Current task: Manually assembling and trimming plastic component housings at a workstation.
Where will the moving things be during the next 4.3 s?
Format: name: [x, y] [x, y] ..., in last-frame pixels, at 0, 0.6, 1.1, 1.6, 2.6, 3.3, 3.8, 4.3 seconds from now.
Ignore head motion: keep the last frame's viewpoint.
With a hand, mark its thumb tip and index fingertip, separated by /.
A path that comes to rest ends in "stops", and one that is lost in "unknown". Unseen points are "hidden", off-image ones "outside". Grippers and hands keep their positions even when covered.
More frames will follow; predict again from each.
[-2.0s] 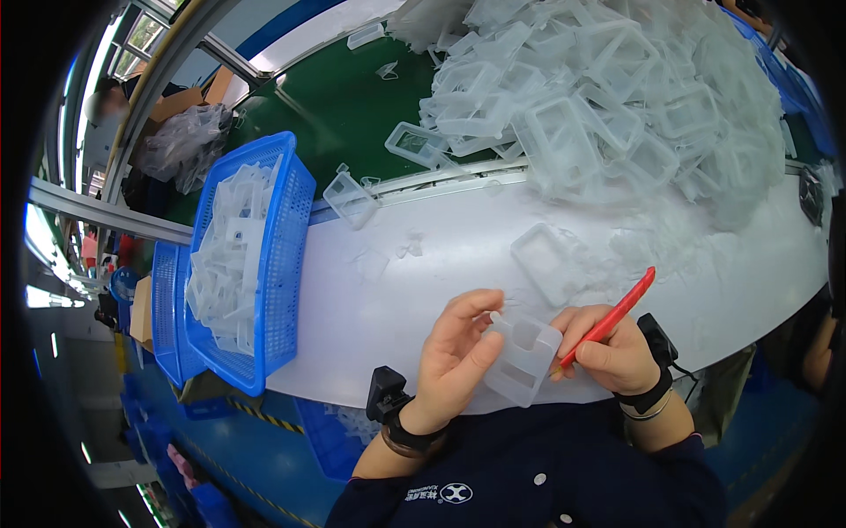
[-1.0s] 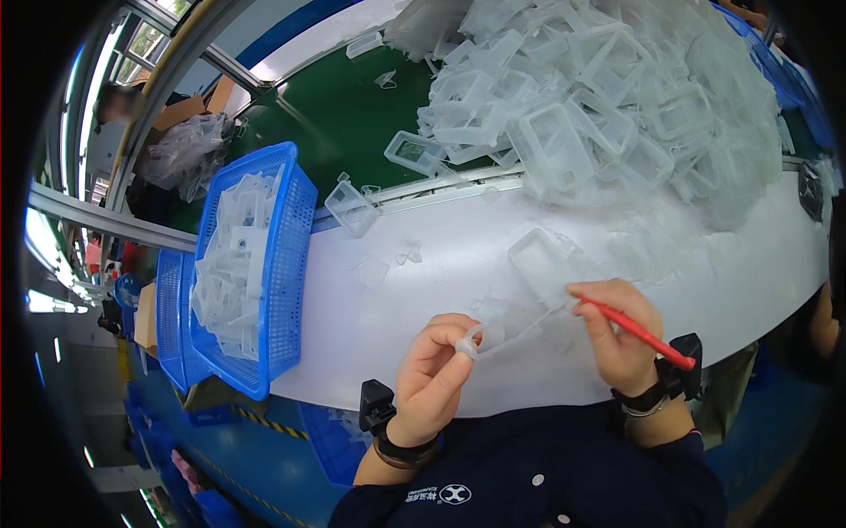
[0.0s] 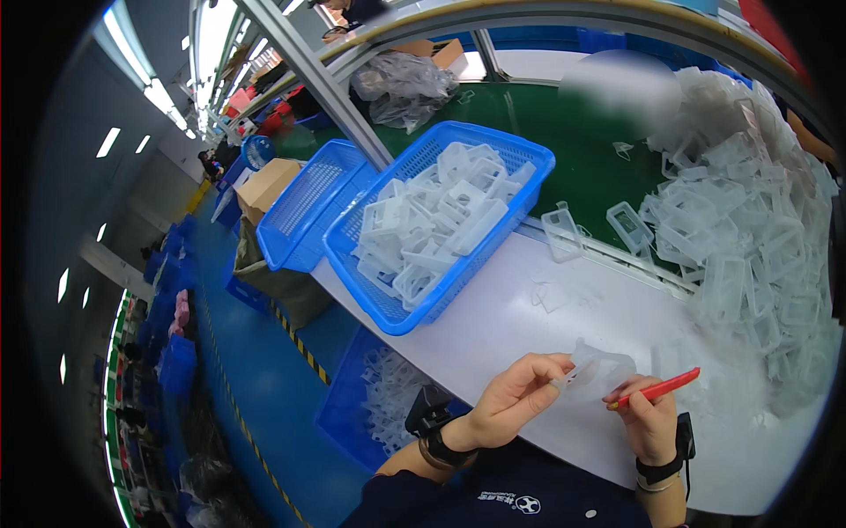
red trimming knife: [657, 389] [707, 396] [724, 399] [714, 394] [711, 409] [721, 395] [712, 414] [697, 425]
translucent plastic housing: [594, 371] [437, 212] [436, 222] hidden hidden hidden hidden hidden
translucent plastic housing: [674, 366] [674, 366] [674, 366] [668, 376] [672, 396] [674, 387] [656, 375] [654, 377]
left hand: [548, 391]/[558, 378] [413, 200]/[424, 187] [637, 346]/[647, 316] [643, 375]/[653, 353] [649, 407]/[662, 379] [636, 416]/[656, 381] [633, 398]/[641, 377] [637, 404]/[645, 386]
right hand: [633, 396]/[625, 396] [683, 393]/[677, 394] [711, 388]/[704, 387] [691, 388]/[688, 382] [684, 403]/[682, 396] [704, 390]/[697, 384] [679, 404]/[678, 396] [662, 414]/[668, 403]

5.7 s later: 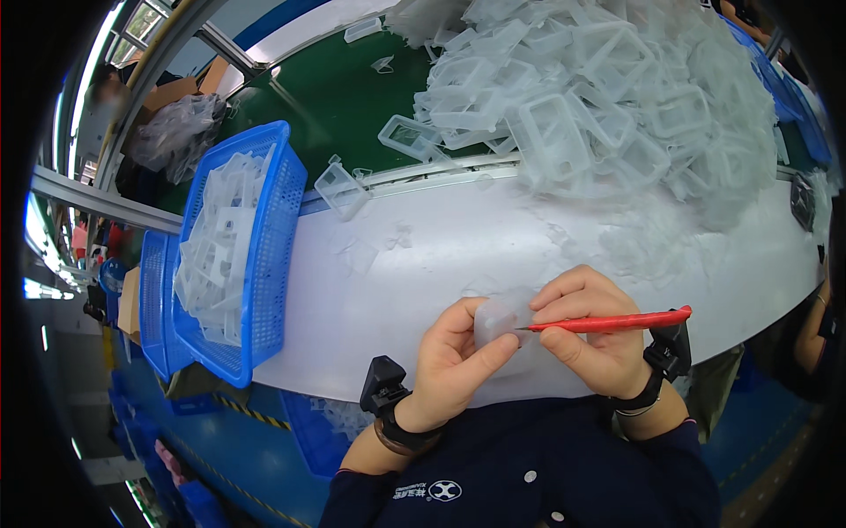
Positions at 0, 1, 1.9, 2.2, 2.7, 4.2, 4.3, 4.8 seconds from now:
red trimming knife: [609, 322] [680, 259] [577, 400] [593, 393] [604, 343] [721, 245] [706, 245] [647, 242]
translucent plastic housing: [509, 321] [497, 339] [516, 348] [528, 337] [516, 331] [392, 312] [338, 303] [197, 195]
left hand: [508, 341]/[509, 311] [511, 347]/[514, 320] [520, 344]/[520, 331] [517, 348]/[520, 334] [489, 332]/[489, 298] [337, 372]/[325, 357] [286, 367]/[271, 355] [252, 199]/[255, 177]
right hand: [540, 338]/[542, 321] [639, 241]/[645, 233] [527, 360]/[538, 342] [544, 340]/[560, 325] [554, 378]/[548, 372] [689, 232]/[691, 227] [672, 234]/[671, 233] [617, 238]/[616, 242]

